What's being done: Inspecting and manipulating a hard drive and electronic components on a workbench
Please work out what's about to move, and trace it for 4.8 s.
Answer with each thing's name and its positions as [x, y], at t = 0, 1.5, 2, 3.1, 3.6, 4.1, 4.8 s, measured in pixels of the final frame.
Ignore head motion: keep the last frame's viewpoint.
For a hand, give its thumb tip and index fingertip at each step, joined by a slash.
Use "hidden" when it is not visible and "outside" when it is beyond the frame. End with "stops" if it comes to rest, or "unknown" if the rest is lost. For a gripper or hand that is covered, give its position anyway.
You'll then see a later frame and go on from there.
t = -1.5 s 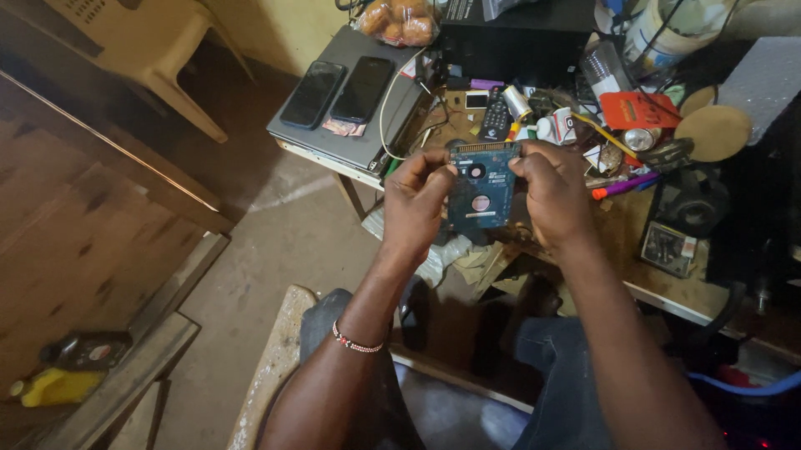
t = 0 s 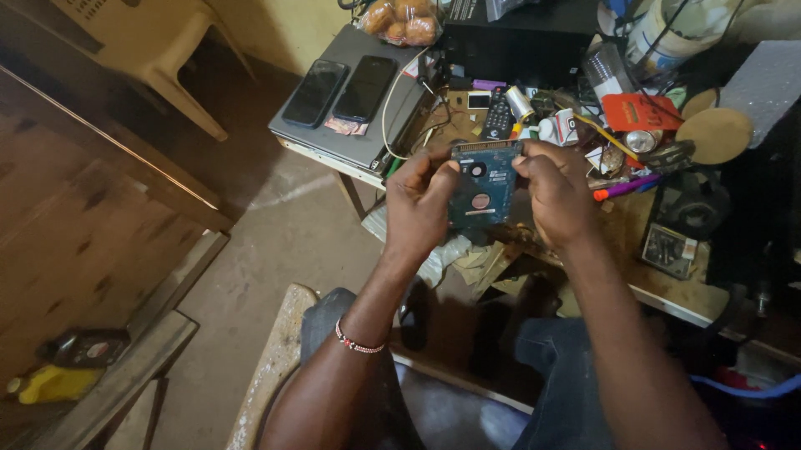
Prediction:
hard drive with blue circuit board: [483, 185] [464, 175] [457, 170] [450, 162] [456, 162] [451, 161] [451, 157]
left hand: [453, 166]/[461, 152] [425, 153]/[429, 145] [433, 150]/[419, 140] [415, 142]/[471, 138] [417, 140]/[475, 135] [413, 138]/[471, 133] [405, 126]/[474, 137]
right hand: [509, 164]/[510, 179] [497, 158]/[486, 167] [477, 176]/[472, 169] [449, 198]/[453, 195] [452, 197]/[455, 197] [440, 212]/[437, 211] [433, 209]/[438, 194]

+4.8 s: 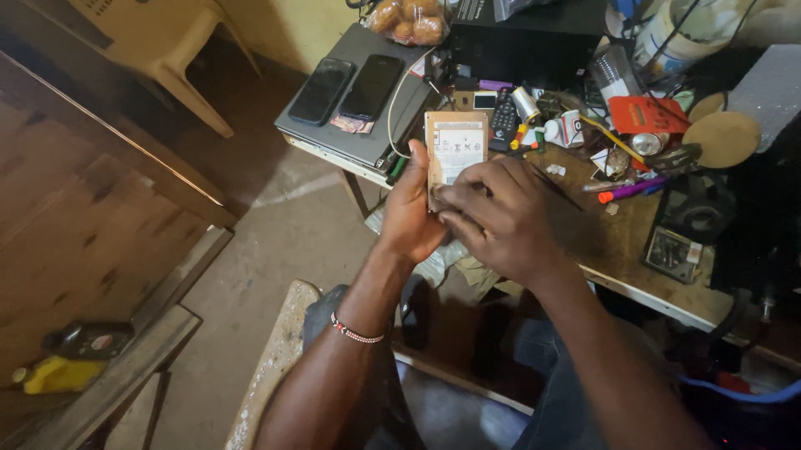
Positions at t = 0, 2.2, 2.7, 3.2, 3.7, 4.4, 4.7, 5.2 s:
hard drive with blue circuit board: [457, 156] [497, 168] [485, 167] [508, 154] [507, 157] [490, 165] stops
left hand: [411, 124]/[480, 137] [486, 179]/[490, 150] [475, 173]/[482, 177] [481, 178]/[484, 190] [477, 184]/[479, 197] [456, 191]/[455, 198] [459, 184]/[466, 181] [459, 191]/[461, 192]

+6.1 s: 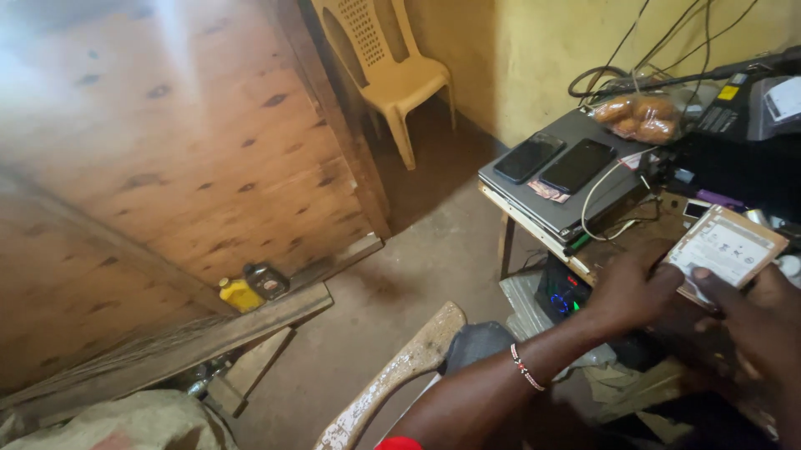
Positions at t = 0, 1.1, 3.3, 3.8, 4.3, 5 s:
hard drive with blue circuit board: [722, 256] [687, 263] [718, 224] stops
small dark gray block: hidden hidden hidden hidden [693, 271] [688, 239]
left hand: [672, 269]/[685, 243] [657, 269]/[663, 265] unknown
right hand: [700, 268]/[712, 260] [707, 279]/[717, 276] [700, 280]/[701, 273] outside outside [689, 227]/[691, 220]

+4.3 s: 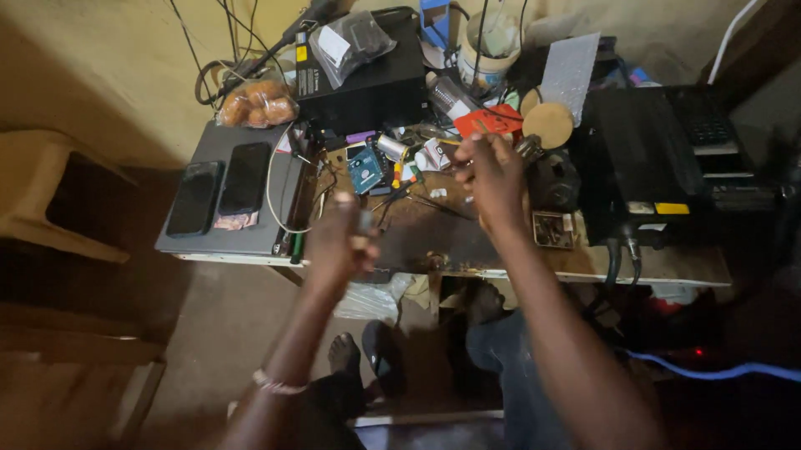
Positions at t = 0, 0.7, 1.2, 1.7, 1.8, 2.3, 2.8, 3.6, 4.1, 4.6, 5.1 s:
hard drive with blue circuit board: [364, 169] [364, 169] [364, 169] [364, 169] [364, 169] [364, 169] [364, 169] [327, 150] [332, 149] [334, 162] [334, 162]
small dark gray block: [364, 225] [340, 208] [252, 304] [289, 258] [289, 254] [342, 232] [440, 165] [472, 157] [492, 160] [502, 154] [509, 154]
black remote control: [378, 162] [378, 162] [378, 162] [378, 162] [378, 162] [378, 162] [378, 162] [378, 162] [365, 148] [363, 154] [363, 154]
silver spool of solder wire: [392, 148] [392, 148] [392, 148] [392, 148] [392, 148] [392, 148] [392, 148] [392, 148] [351, 147] [373, 179] [348, 183]
green screwdriver: hidden hidden hidden hidden hidden hidden hidden [408, 158] [408, 158] [397, 168] [387, 175]
left hand: [339, 199]/[360, 211] [304, 195]/[328, 201] [375, 247]/[370, 244] [294, 241]/[298, 248] [278, 250]/[289, 254] [353, 245]/[345, 246] [318, 216]/[318, 219] [336, 155]/[321, 140] [359, 170]/[354, 159] [439, 178]/[437, 149] [408, 160]/[405, 157]
right hand: [474, 137]/[463, 150] [323, 209]/[322, 200] [233, 278]/[242, 294] [264, 241]/[281, 251] [269, 247]/[283, 250] [324, 240]/[330, 229] [422, 161]/[432, 161] [451, 152]/[462, 152] [470, 151]/[479, 153] [481, 142]/[491, 146] [487, 145]/[497, 148]

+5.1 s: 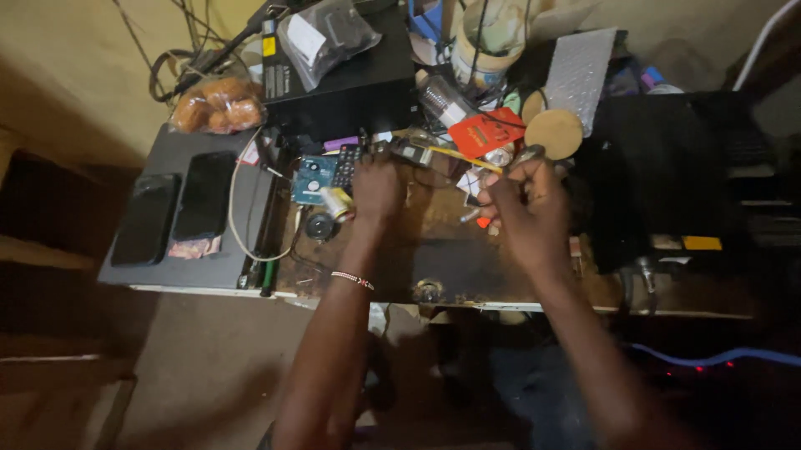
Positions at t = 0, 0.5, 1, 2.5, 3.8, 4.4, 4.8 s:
small dark gray block: [522, 188] [551, 175] [542, 187] [524, 290] [456, 237] [509, 204] [536, 192]
left hand: [398, 176]/[395, 172] [442, 184]/[437, 154] [437, 156]/[436, 144] [210, 248]/[219, 249] [326, 240]/[306, 214] [322, 216]/[316, 216] [327, 211]/[325, 211]
right hand: [495, 176]/[507, 178] [536, 166]/[540, 163] [528, 188]/[522, 178] [510, 287]/[500, 270] [440, 237]/[429, 225] [497, 206]/[488, 194] [522, 192]/[516, 182]

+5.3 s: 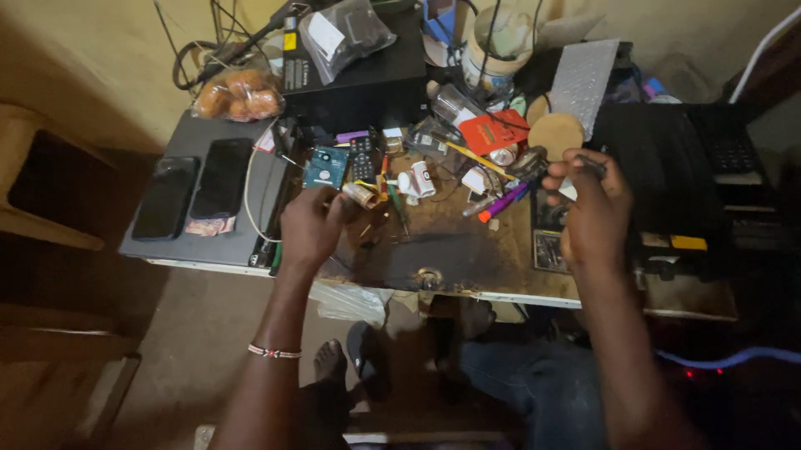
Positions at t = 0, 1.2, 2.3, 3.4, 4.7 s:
small dark gray block: [581, 176] hidden [459, 216] [433, 254] [313, 194]
left hand: [341, 196]/[338, 197] [364, 219]/[357, 221] [372, 266]/[368, 248] [443, 277]/[419, 250] [313, 206]/[314, 205]
right hand: [574, 162]/[569, 157] [375, 326]/[362, 310] [444, 223]/[441, 212] [433, 230]/[418, 224] [446, 218]/[442, 208]

